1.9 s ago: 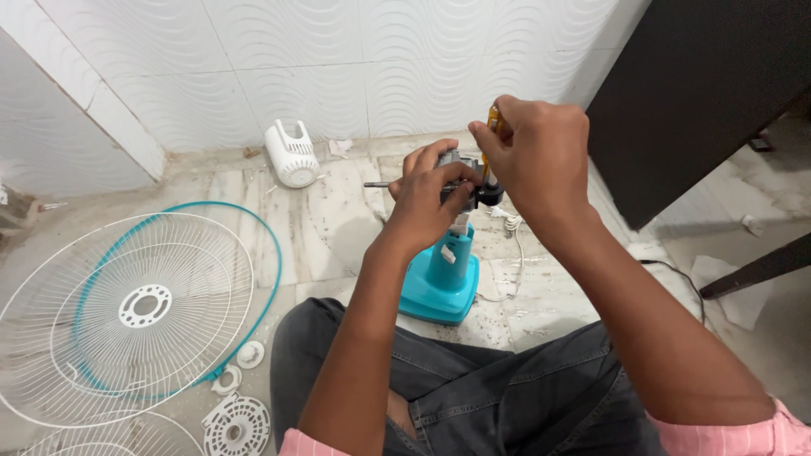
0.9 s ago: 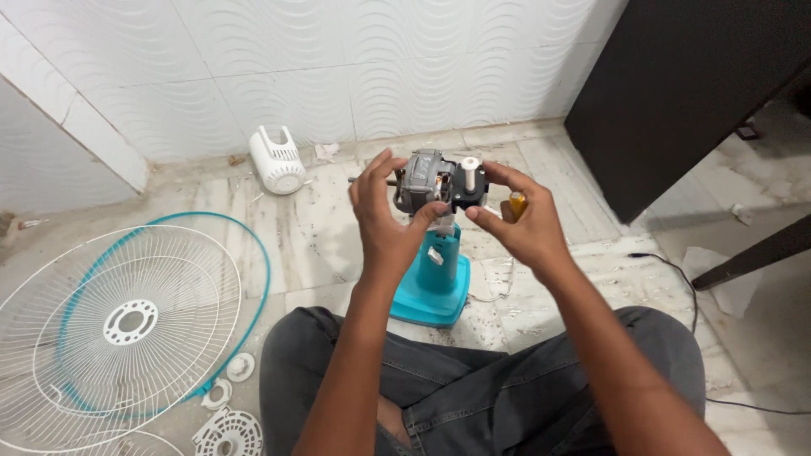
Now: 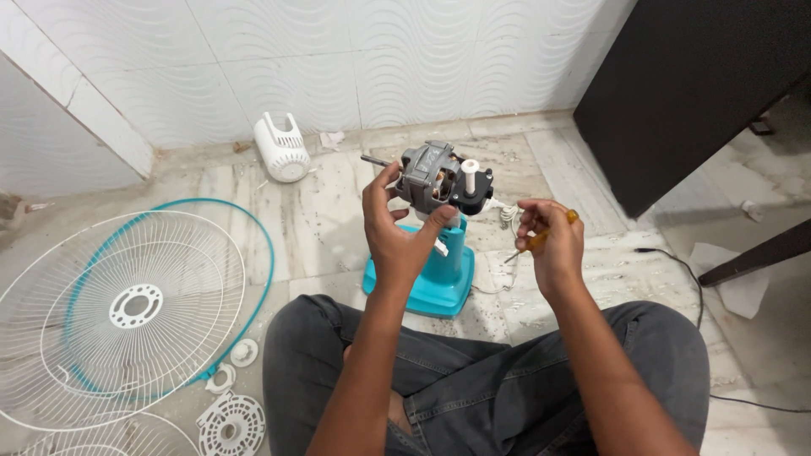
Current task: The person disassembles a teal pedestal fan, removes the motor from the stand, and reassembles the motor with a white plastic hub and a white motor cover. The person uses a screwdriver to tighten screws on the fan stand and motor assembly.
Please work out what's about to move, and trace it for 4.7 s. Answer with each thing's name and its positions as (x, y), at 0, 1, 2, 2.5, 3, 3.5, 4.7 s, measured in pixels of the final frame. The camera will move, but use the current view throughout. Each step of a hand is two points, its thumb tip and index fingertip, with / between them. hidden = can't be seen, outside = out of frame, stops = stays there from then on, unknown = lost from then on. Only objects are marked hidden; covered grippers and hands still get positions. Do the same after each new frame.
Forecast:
yellow-handled screwdriver: (540, 237) (495, 260) (492, 268) (499, 284) (448, 298) (430, 301) (518, 301)
left hand: (453, 209)/(395, 166) (445, 251)/(432, 246) (432, 220)/(400, 197) (407, 223)/(394, 207) (383, 258)/(390, 257) (412, 279)/(420, 276) (428, 264)/(426, 258)
right hand: (544, 202)/(522, 206) (501, 246)/(483, 257) (493, 253)/(478, 267) (496, 263)/(483, 264) (425, 304)/(427, 283) (423, 313)/(428, 306) (514, 288)/(526, 284)

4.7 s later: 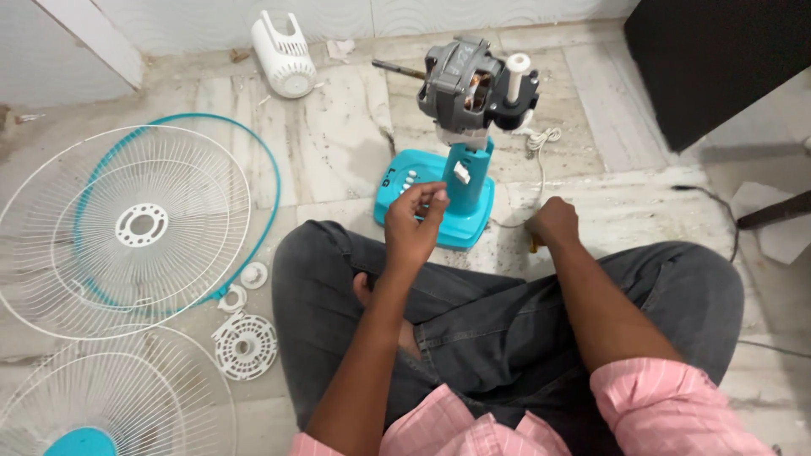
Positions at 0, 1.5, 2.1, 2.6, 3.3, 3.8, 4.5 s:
round white perforated hub plate: (245, 346) (230, 346) (217, 335) (218, 255) (326, 208) (296, 202) (288, 157)
left hand: (446, 192)/(443, 186) (224, 354)/(203, 356) (204, 362)/(185, 356) (198, 284)/(175, 268) (291, 220)/(283, 195) (316, 211)/(269, 192) (315, 174)/(268, 143)
right hand: (531, 224)/(543, 220) (240, 351)/(251, 321) (225, 344)/(224, 311) (229, 284)/(233, 225) (342, 226)/(352, 181) (308, 244)/(310, 174) (344, 183)/(350, 152)

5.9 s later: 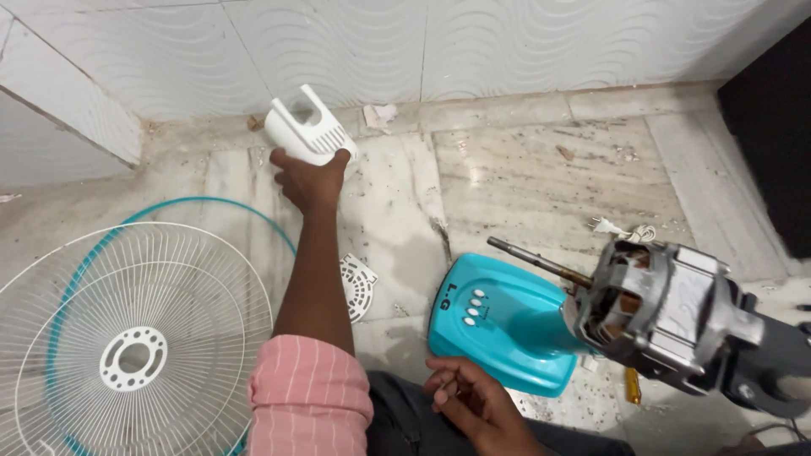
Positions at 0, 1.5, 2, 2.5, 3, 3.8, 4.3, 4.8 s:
white vented motor cover: (310, 133) (397, 277) (454, 392) outside outside outside outside outside
grey fan motor with shaft: (665, 314) (665, 314) (665, 314) (665, 314) (665, 314) (665, 314) (606, 293) (624, 281)
left hand: (348, 159)/(283, 153) (390, 326)/(374, 286) (469, 428)/(420, 376) outside outside outside/(587, 417) (574, 410)/(522, 282) outside/(559, 280)
right hand: (439, 393)/(427, 364) (446, 429)/(444, 382) outside/(565, 398) outside outside/(694, 438) outside outside outside

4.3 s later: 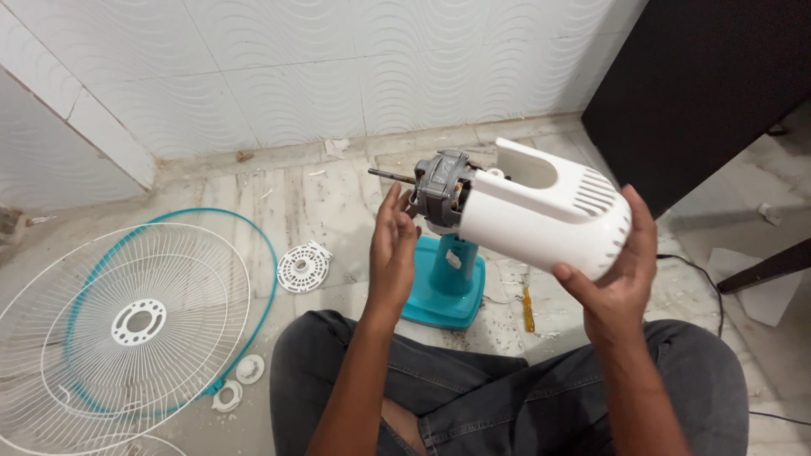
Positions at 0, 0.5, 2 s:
white vented motor cover: (545, 210) (496, 193) (579, 199)
grey fan motor with shaft: (444, 189) (438, 170) (452, 186)
left hand: (403, 213)/(396, 183) (383, 214)/(411, 175) (407, 211)/(406, 209)
right hand: (555, 269)/(624, 191) (507, 246)/(562, 161) (603, 241)/(643, 165)

